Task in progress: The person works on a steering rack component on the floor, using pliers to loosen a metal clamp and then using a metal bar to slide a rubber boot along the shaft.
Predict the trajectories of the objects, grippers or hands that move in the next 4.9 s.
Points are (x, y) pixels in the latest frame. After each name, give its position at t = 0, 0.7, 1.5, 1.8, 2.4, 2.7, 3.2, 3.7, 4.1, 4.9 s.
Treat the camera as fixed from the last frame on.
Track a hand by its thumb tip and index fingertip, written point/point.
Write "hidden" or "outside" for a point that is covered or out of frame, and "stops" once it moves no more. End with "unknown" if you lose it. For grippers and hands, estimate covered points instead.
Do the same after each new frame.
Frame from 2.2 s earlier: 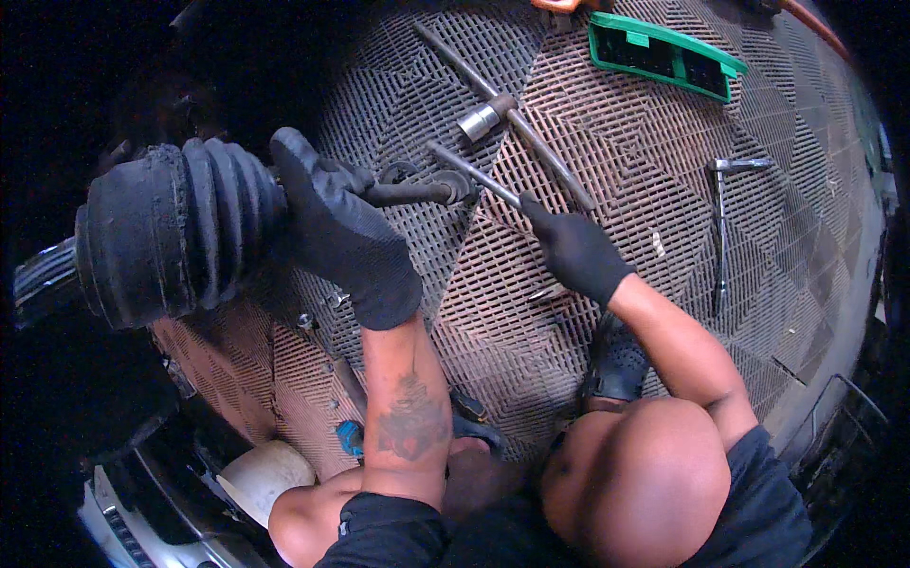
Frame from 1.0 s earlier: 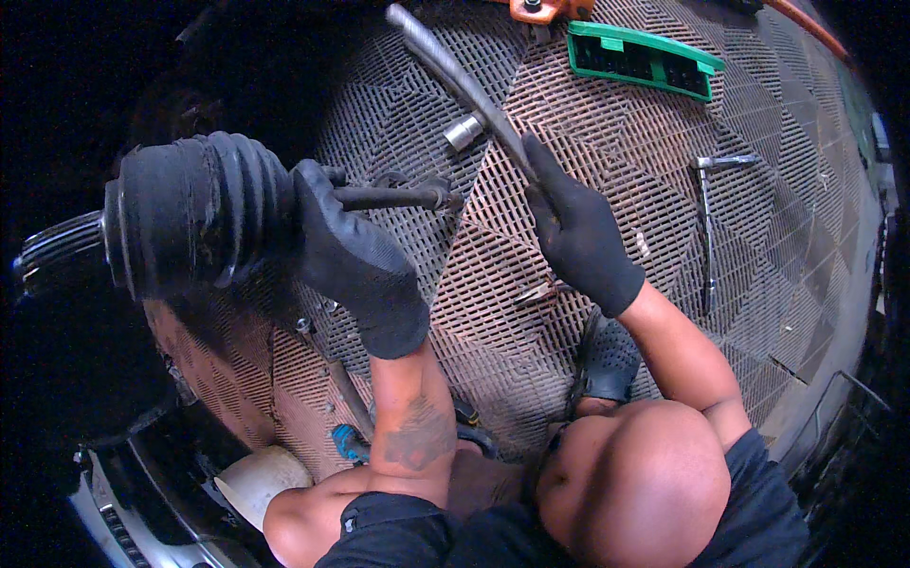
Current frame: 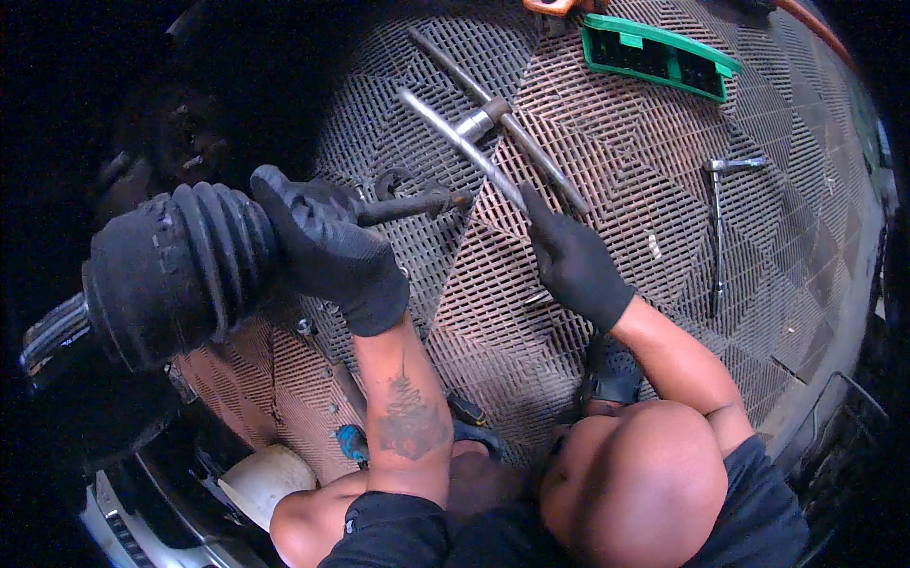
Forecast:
axle shaft with black rubber boot: (370, 213) (357, 211) (382, 221) (373, 218) (411, 181) (409, 189) (379, 220) (352, 240) (368, 234) (381, 208)
long metal bar: (498, 177) (492, 161) (504, 154) (487, 209) (490, 182) (471, 203) (510, 225) (520, 233) (508, 218) (470, 150)
left hand: (296, 184)/(299, 178) (301, 184)/(274, 173) (278, 234)/(282, 186) (307, 207)/(308, 208) (317, 138)/(337, 179) (331, 161)/(338, 192) (314, 209)/(299, 187) (274, 234)/(273, 208) (287, 236)/(272, 218) (315, 204)/(326, 221)
right hand: (538, 240)/(528, 186) (535, 251)/(525, 187) (549, 236)/(541, 172) (526, 261)/(515, 213) (521, 236)/(507, 185) (519, 251)/(506, 206) (550, 280)/(529, 236) (575, 292)/(548, 241) (547, 265)/(528, 217) (518, 232)/(496, 176)

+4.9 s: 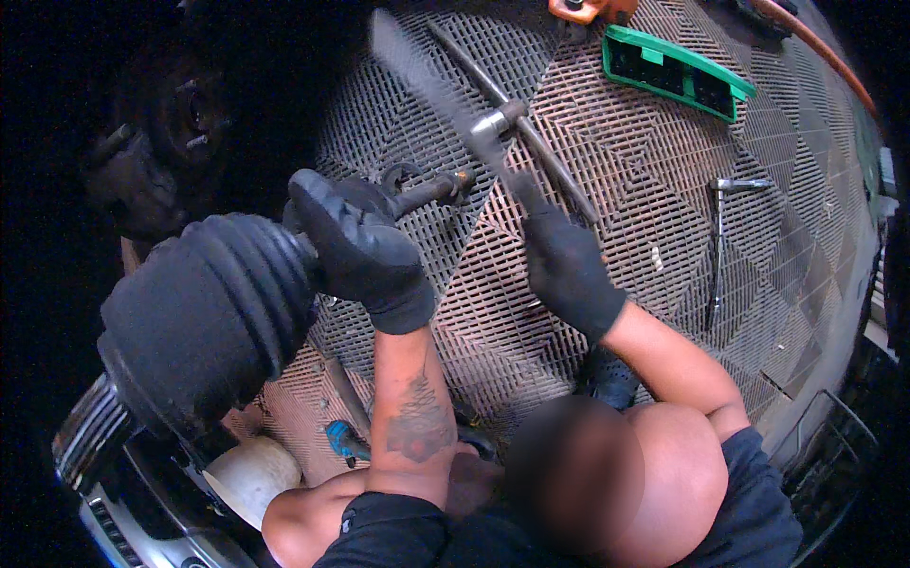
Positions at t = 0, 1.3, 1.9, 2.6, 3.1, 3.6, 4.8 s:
axle shaft with black rubber boot: (402, 204) (394, 207) (373, 173) (336, 215) (453, 288) (452, 296) (457, 286)
long metal bar: (491, 153) (632, 99) (647, 201) (640, 204) stops
left hand: (333, 195)/(344, 214) (306, 179)/(334, 216) (289, 131)/(294, 175) (230, 210)/(255, 245) (318, 251)/(332, 286) (337, 253)/(346, 282) (354, 259)/(366, 281)
right hand: (530, 237)/(512, 181) (626, 163)/(648, 93) (658, 250)/(664, 217) (625, 239)/(627, 216) (595, 313)/(591, 283) (601, 312)/(593, 271) (591, 303)/(583, 280)

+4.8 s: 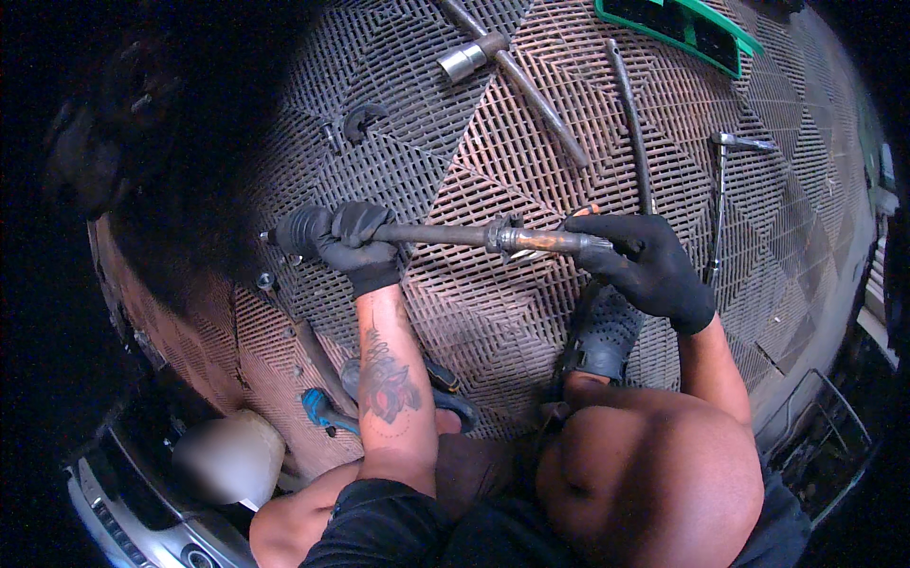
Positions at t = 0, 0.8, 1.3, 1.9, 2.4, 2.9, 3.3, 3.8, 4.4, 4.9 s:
axle shaft with black rubber boot: (424, 234) (430, 211) (429, 208) (415, 212) (415, 212) (415, 212) (471, 197) stops
black and yellow screwdriver: (438, 373) (438, 373) (438, 373) (438, 373) (420, 379) (445, 318) (580, 204) (561, 198) (549, 192) (544, 190)
left hand: (314, 211)/(328, 235) (357, 198)/(374, 199) (389, 199)/(414, 228) (458, 151)/(447, 166) (386, 147)/(387, 122) (414, 178)/(405, 186) (460, 160)/(443, 178) stops
right hand: (584, 256)/(574, 229) (583, 197)/(575, 190) (577, 195)/(572, 185) (614, 202)/(617, 189) (465, 394)/(442, 383) (485, 343)/(454, 326) (598, 212)/(593, 190) (581, 206)/(578, 196) (576, 201)/(574, 196) (568, 193)/(569, 197)

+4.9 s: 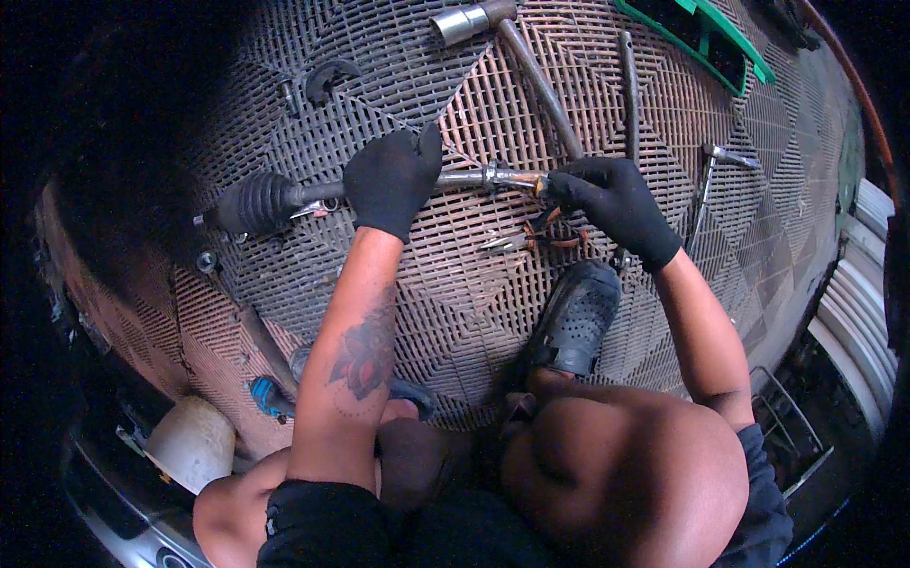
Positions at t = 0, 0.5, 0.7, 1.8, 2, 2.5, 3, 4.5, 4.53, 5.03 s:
axle shaft with black rubber boot: (444, 179) (445, 179) (448, 180) (450, 181) (448, 173) (407, 174) (435, 178) (385, 183) stops
black and yellow screwdriver: (545, 185) (538, 218) (542, 213) (420, 182) (393, 177) (628, 198) (705, 349) (599, 286) (602, 287) (595, 271)
orange-handled needle-nose pliers: (529, 237) (529, 237) (529, 237) (529, 237) (529, 237) (529, 237) (529, 237) (666, 218) (666, 220) (655, 213)
left hand: (434, 128)/(409, 155) (433, 129)/(410, 155) (432, 129)/(411, 154) (430, 124)/(412, 156) (429, 121)/(411, 153) (403, 140)/(393, 139) (429, 133)/(410, 135) (618, 229)/(611, 202) (619, 230)/(611, 203) (619, 224)/(607, 190)
right hand: (558, 185)/(555, 187) (540, 182)/(545, 175) (564, 188)/(563, 187) (488, 229)/(488, 216) (503, 252)/(494, 220) (524, 202)/(533, 191) (576, 229)/(578, 209) (661, 235)/(652, 208) (660, 235)/(650, 208) (649, 230)/(649, 189)

